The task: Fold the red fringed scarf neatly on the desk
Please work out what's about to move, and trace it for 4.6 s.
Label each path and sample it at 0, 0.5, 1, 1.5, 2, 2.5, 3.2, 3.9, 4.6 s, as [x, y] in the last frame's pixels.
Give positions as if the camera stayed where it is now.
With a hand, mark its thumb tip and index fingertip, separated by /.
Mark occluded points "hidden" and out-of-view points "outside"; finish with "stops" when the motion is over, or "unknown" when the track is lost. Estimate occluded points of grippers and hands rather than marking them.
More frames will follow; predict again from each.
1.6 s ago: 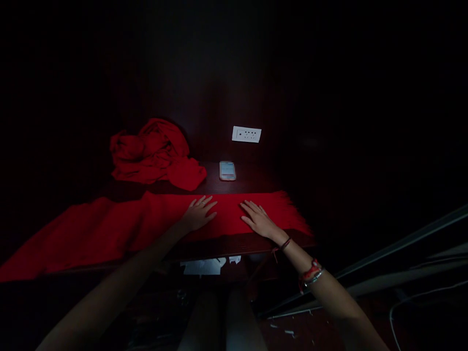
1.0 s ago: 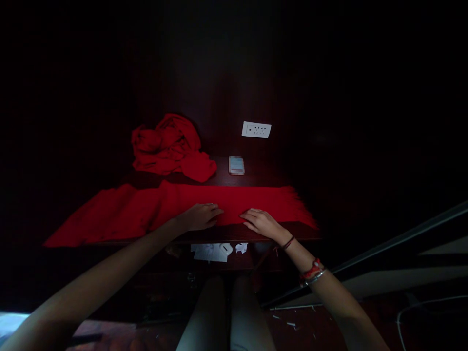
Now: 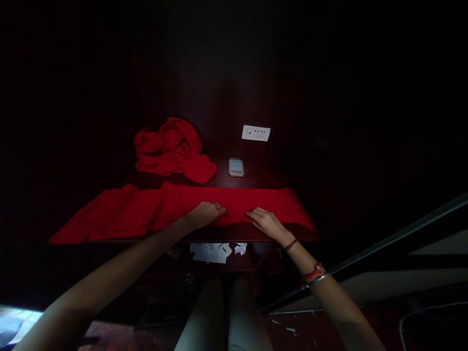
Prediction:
left hand: [217, 212]/[221, 213] [214, 218]/[228, 219] [210, 215]/[216, 216] [207, 215]/[218, 215] [201, 206]/[216, 200] [207, 210]/[218, 205] [192, 223]/[208, 222] [185, 217]/[192, 215] [217, 213]/[223, 203]
right hand: [251, 220]/[244, 215] [268, 216]/[262, 214] [280, 211]/[274, 209] [292, 204]/[287, 202] [298, 190]/[294, 192] [302, 186]/[297, 188] [305, 226]/[298, 221] [308, 214]/[303, 214] [292, 214]/[288, 214]

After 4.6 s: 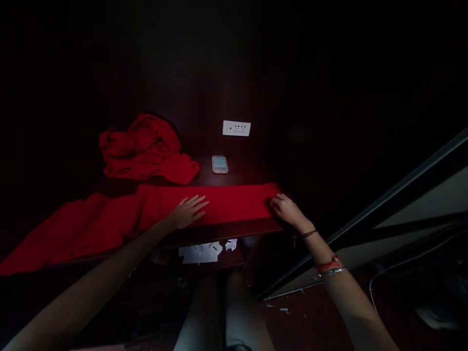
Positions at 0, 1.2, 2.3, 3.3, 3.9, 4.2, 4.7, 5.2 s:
left hand: [203, 213]/[209, 202] [201, 211]/[207, 202] [198, 216]/[197, 216] [188, 221]/[190, 222] [187, 220]/[189, 222] [184, 221]/[189, 221] [180, 225]/[186, 226] [182, 222]/[188, 221]
right hand: [277, 205]/[273, 206] [288, 204]/[286, 206] [220, 222]/[218, 213] [215, 223]/[214, 217] [213, 219]/[210, 221] [214, 219]/[211, 220] [217, 222]/[215, 225] [216, 224]/[216, 225]

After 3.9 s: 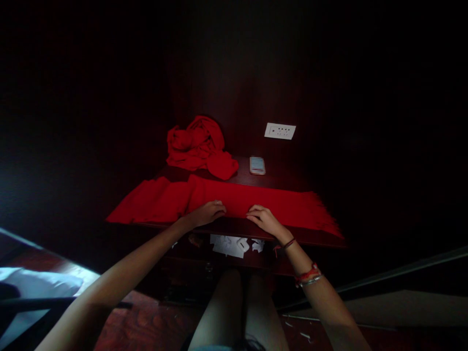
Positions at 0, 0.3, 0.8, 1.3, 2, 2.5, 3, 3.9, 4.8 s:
left hand: [225, 212]/[226, 215] [223, 213]/[226, 213] [218, 215]/[222, 217] [221, 213]/[225, 214] [226, 211]/[226, 211] [224, 211]/[225, 213] [222, 214]/[227, 215] [218, 217]/[224, 217] [241, 218]/[247, 207]
right hand: [248, 217]/[245, 218] [249, 217]/[246, 218] [251, 220]/[249, 223] [251, 222]/[249, 223] [248, 220]/[248, 220] [252, 219]/[248, 216] [256, 222]/[251, 219] [255, 222]/[254, 222] [259, 225]/[258, 228]

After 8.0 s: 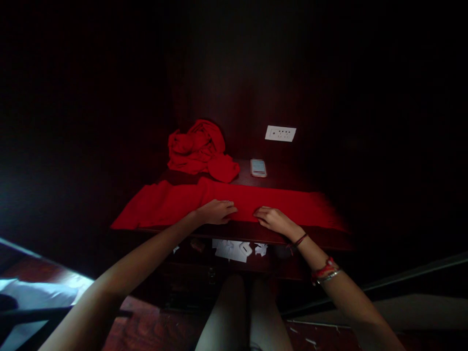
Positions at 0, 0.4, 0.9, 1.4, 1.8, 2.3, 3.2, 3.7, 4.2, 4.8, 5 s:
left hand: [230, 219]/[236, 212] [234, 214]/[243, 212] [233, 208]/[235, 209] [231, 210]/[233, 210] [232, 219]/[233, 215] [231, 220]/[231, 221] [245, 219]/[252, 215] unknown
right hand: [258, 220]/[252, 218] [257, 220]/[254, 216] [254, 216]/[253, 214] [260, 215]/[255, 215] [259, 220]/[257, 222] [259, 223]/[256, 225] [263, 227]/[257, 227] [267, 226]/[261, 217] [280, 223]/[280, 211] [254, 207]/[253, 198] [294, 202]/[295, 196]

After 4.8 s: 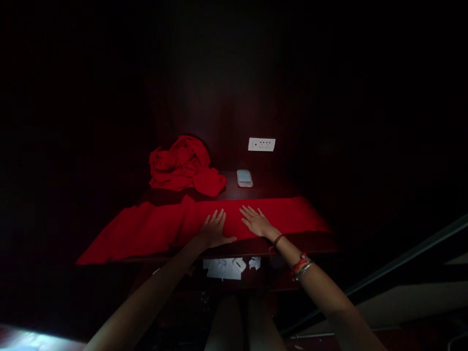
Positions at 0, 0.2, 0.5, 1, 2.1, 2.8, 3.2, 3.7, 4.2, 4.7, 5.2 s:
left hand: [235, 238]/[226, 214] [235, 239]/[226, 215] [235, 239]/[227, 215] [234, 239]/[226, 215] [233, 237]/[226, 214] [236, 238]/[231, 217] [294, 221]/[292, 217] [291, 217]/[292, 215] stops
right hand: [243, 219]/[241, 209] [282, 209]/[282, 202] [270, 203]/[274, 196] [281, 203]/[281, 197] [301, 219]/[301, 213] [305, 219]/[302, 216] [308, 221]/[304, 216] [305, 217]/[301, 215] [303, 218]/[300, 216] [305, 216]/[301, 217] [303, 216]/[304, 219]

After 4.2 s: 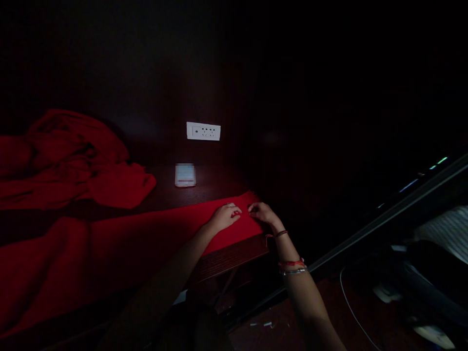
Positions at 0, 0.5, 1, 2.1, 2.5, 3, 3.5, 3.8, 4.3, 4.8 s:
right hand: [251, 215]/[248, 212] [253, 212]/[249, 213] [251, 213]/[252, 216] [252, 211]/[251, 210] [251, 212]/[247, 208] [253, 208]/[252, 204] [262, 204]/[257, 205] [256, 203]/[248, 201] [248, 216]/[248, 205] [252, 218]/[259, 208]

